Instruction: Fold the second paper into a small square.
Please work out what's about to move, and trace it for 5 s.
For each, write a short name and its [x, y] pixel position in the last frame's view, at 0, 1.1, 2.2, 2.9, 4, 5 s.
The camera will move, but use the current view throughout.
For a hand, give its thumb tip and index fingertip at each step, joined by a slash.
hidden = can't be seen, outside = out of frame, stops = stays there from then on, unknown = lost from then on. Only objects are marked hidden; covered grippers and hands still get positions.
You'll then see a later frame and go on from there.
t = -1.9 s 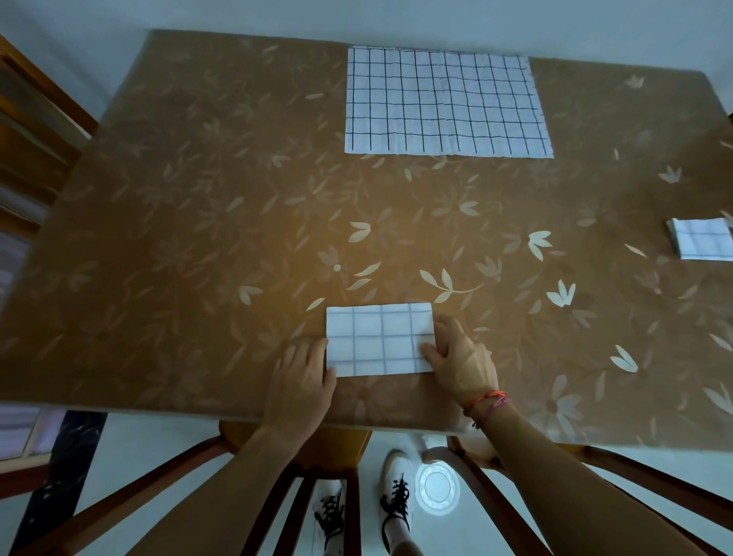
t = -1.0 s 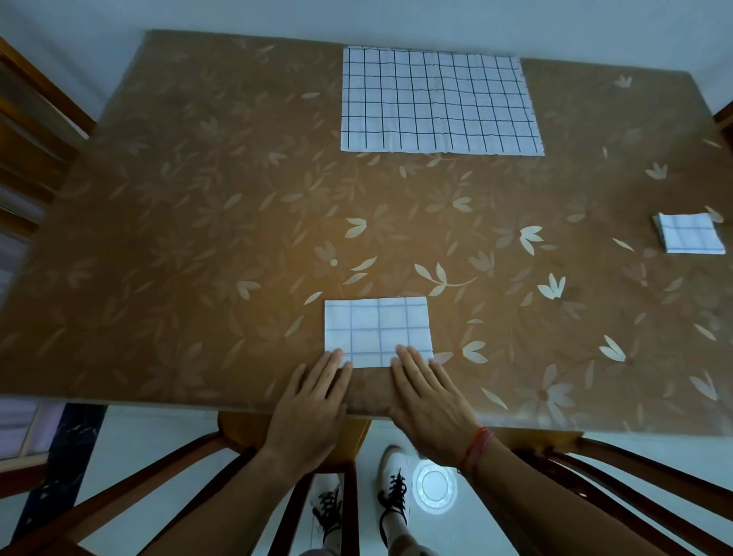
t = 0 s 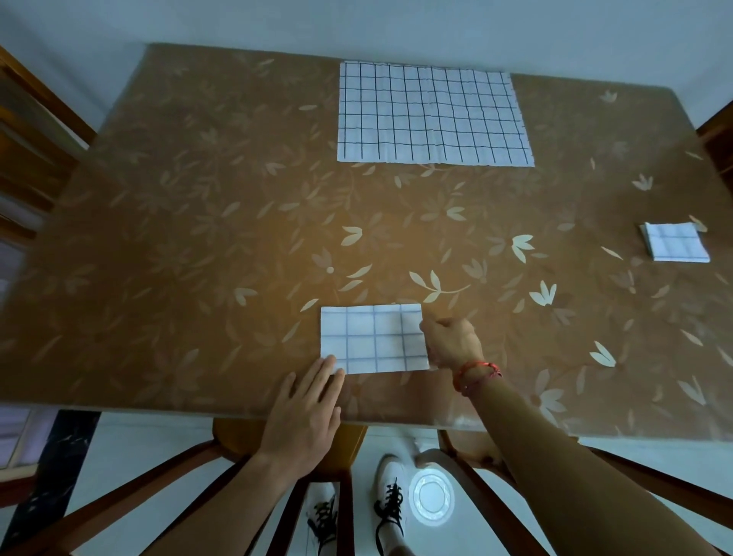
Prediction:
white grid-patterned sheet: [373, 338] [377, 340] [376, 375] [372, 384] [371, 357] [369, 356]
left hand: [336, 407]/[337, 374] [338, 400]/[338, 367] [348, 390]/[346, 375] [342, 402]/[342, 395] [338, 364]/[338, 346] [341, 371]/[342, 339]
right hand: [424, 324]/[423, 342] [413, 327]/[413, 330] [401, 412]/[401, 396] [416, 401]/[399, 401] [403, 358]/[400, 336] [362, 368]/[370, 331]

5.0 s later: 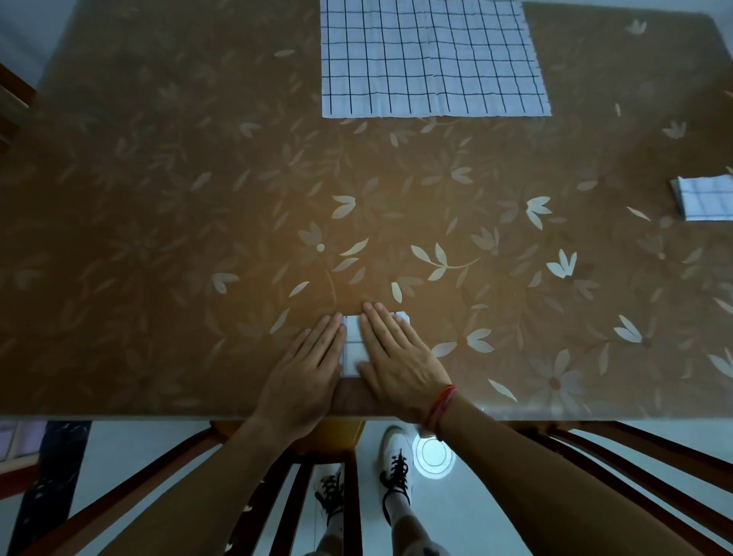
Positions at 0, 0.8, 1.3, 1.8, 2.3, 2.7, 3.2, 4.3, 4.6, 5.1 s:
white grid-patterned sheet: [369, 343] [374, 345] [375, 347] [403, 329] [501, 329] [548, 332] [529, 314] [522, 305] stops
left hand: [339, 364]/[337, 327] [340, 359]/[343, 330] [347, 336]/[357, 318] [371, 309]/[353, 278] [460, 323]/[458, 315] [496, 327]/[502, 323] [488, 312]/[489, 305] [486, 308]/[486, 281] [489, 309]/[485, 279] [491, 311]/[485, 279]
right hand: [362, 358]/[369, 316] [395, 360]/[404, 325] [389, 337]/[380, 293] [428, 309]/[423, 310] [526, 324]/[531, 336] [569, 328]/[577, 343] [547, 312]/[551, 312] [520, 308]/[510, 277] [497, 313]/[494, 279] [533, 321]/[531, 288]

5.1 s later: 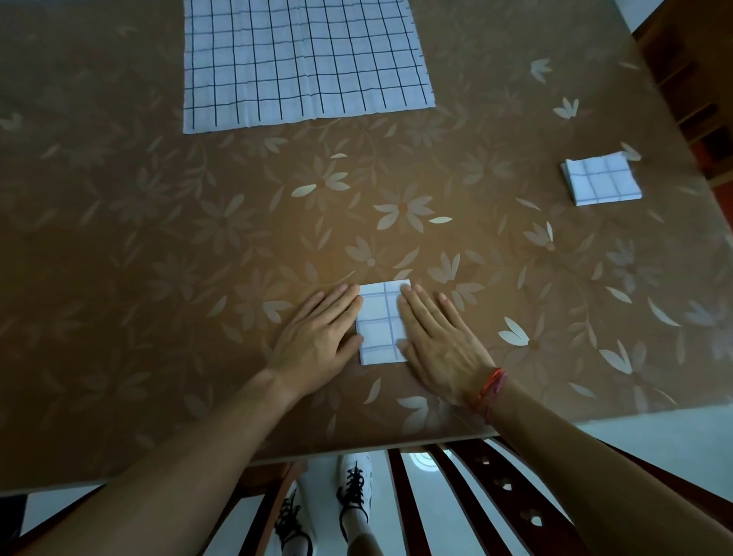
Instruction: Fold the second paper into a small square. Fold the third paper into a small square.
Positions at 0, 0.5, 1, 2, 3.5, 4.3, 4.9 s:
white grid-patterned sheet: [304, 58] [304, 58] [304, 58] [304, 58] [303, 58] [305, 69] [267, 104]
left hand: [359, 330]/[358, 294] [371, 332]/[353, 275] [347, 315]/[359, 313] [350, 311]/[359, 311] [247, 130]/[227, 102] [225, 129]/[227, 127] [150, 153]/[153, 147]
right hand: [405, 336]/[409, 299] [421, 323]/[425, 290] [426, 287]/[408, 313] [425, 280]/[419, 319] [337, 123]/[350, 97] [351, 127]/[366, 119] [377, 147]/[370, 135]

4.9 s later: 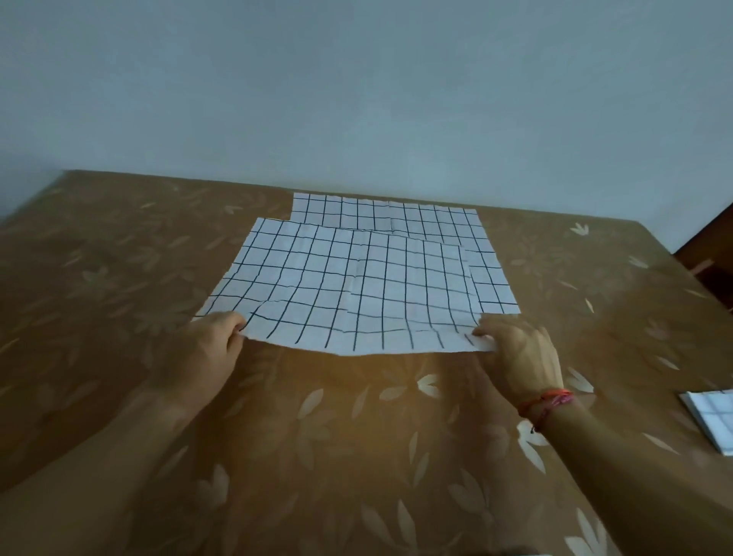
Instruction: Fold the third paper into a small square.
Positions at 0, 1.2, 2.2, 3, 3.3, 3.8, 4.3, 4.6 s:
white grid-patterned sheet: [355, 288] outside outside outside outside outside outside outside
left hand: [237, 335]/[243, 329] outside outside outside outside outside outside outside
right hand: [482, 355]/[476, 341] outside outside outside outside outside outside outside

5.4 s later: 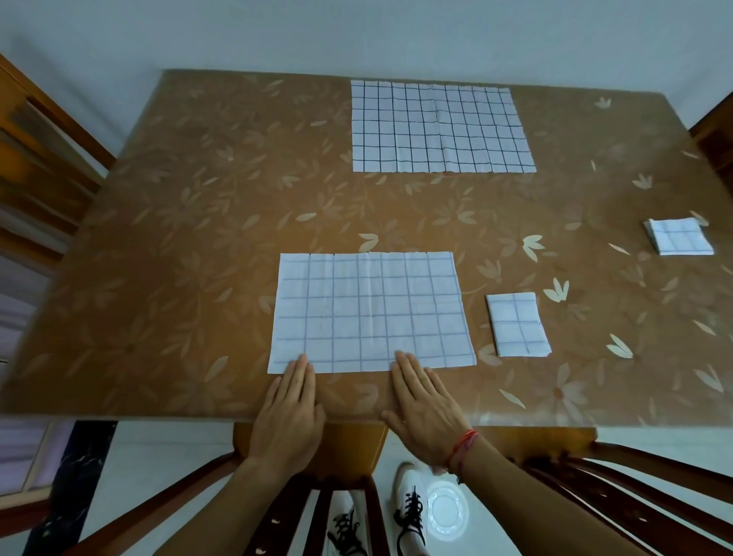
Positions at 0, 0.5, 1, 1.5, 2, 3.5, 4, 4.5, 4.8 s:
white grid-patterned sheet: [370, 312] [370, 312] [370, 312] [369, 311] [370, 310] [382, 322] [377, 337] [373, 352] [373, 328]
left hand: [316, 401]/[304, 369] [302, 405]/[285, 371] [336, 378]/[330, 347] [333, 380]/[333, 347] [332, 379]/[333, 346] [375, 389]/[377, 347] unknown
right hand: [382, 407]/[399, 365] [436, 398]/[451, 363] [447, 358]/[454, 339] [452, 314]/[468, 311] [443, 306]/[454, 311] [447, 386]/[447, 353] unknown

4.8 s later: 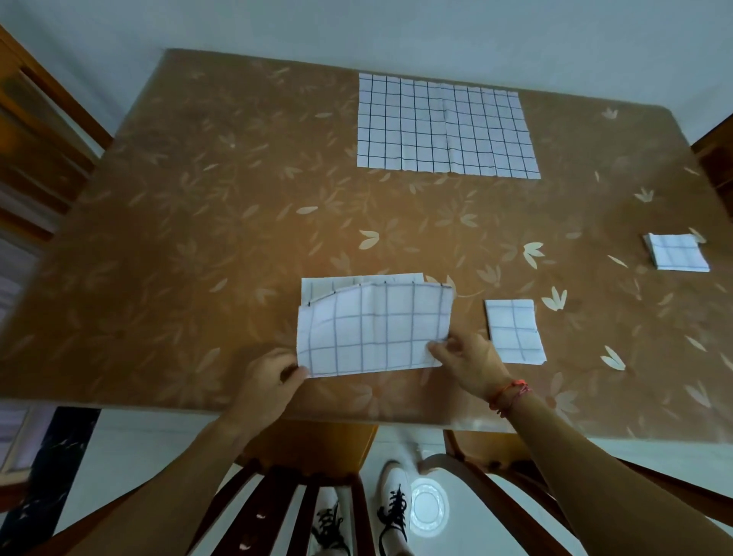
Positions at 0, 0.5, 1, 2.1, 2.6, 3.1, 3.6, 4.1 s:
left hand: [305, 366]/[302, 381] [308, 342]/[304, 351] [355, 386]/[356, 366] [331, 403]/[326, 369] [323, 404]/[320, 371] [323, 402]/[321, 367] [322, 401]/[322, 365] [323, 400]/[318, 358]
right hand: [431, 342]/[436, 349] [427, 342]/[430, 329] [429, 331]/[437, 313] [357, 408]/[367, 367] [407, 403]/[427, 368] [429, 324]/[429, 336] [416, 302]/[425, 315] [430, 318]/[435, 317]

